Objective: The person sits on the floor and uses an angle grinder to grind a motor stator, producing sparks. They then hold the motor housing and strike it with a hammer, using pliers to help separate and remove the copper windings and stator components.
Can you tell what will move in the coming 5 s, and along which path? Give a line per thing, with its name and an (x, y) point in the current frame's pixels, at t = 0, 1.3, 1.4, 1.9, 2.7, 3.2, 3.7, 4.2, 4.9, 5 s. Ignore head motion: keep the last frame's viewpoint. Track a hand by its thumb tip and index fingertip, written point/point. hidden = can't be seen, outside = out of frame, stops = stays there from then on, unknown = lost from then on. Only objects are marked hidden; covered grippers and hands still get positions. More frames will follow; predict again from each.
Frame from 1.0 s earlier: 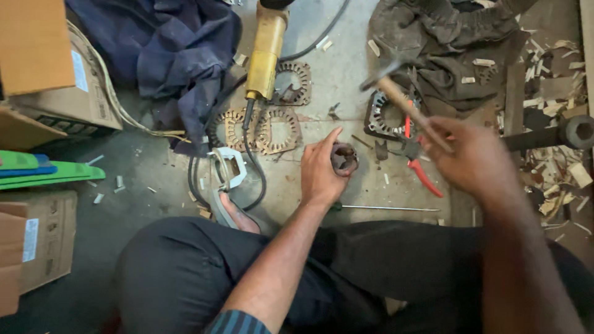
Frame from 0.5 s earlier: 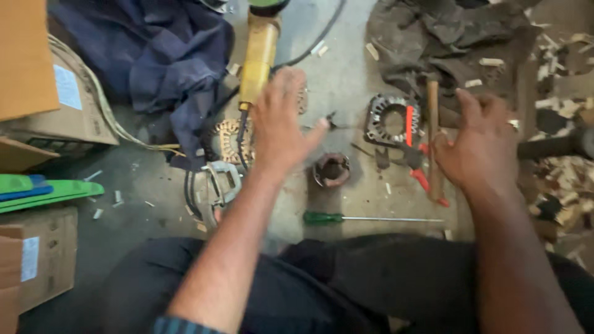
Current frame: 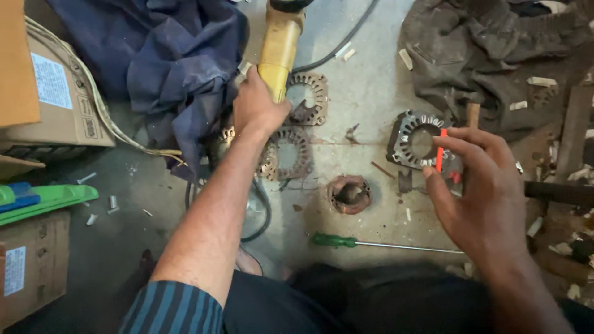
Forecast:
yellow angle grinder: (279, 48) (582, 294) outside outside (383, 238) (382, 242) (390, 245) (387, 247) (386, 251) (389, 253)
left hand: (293, 100)/(253, 64) outside outside outside outside/(361, 265) outside/(357, 266) outside/(364, 273) outside/(359, 269) outside/(360, 273) outside/(364, 279)
right hand: (428, 172)/(438, 140) outside/(537, 201) outside/(537, 213) (538, 289)/(493, 275) (389, 248)/(367, 232) (383, 248)/(367, 237) (391, 248)/(375, 238) (385, 251)/(371, 238) (387, 251)/(373, 246) (392, 252)/(375, 249)

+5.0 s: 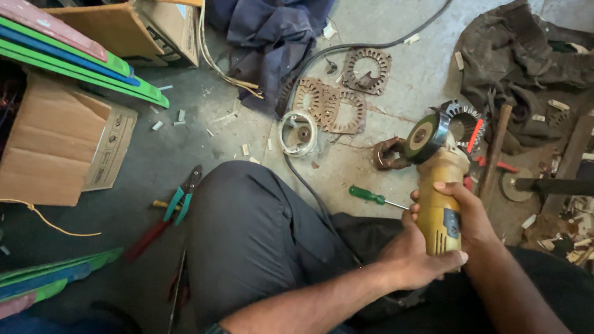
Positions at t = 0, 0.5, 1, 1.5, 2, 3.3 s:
yellow angle grinder: (441, 184) (443, 217) (439, 215) (450, 216) (501, 210) (529, 209)
left hand: (459, 259)/(406, 212) (473, 305)/(405, 244) (472, 300)/(404, 239) (473, 297)/(412, 235) (474, 300)/(482, 251) (478, 247)/(454, 198)
right hand: (441, 185)/(421, 189) (444, 219)/(419, 227) (440, 216)/(416, 226) (453, 212)/(425, 218) (508, 210)/(474, 190) (548, 215)/(504, 189)

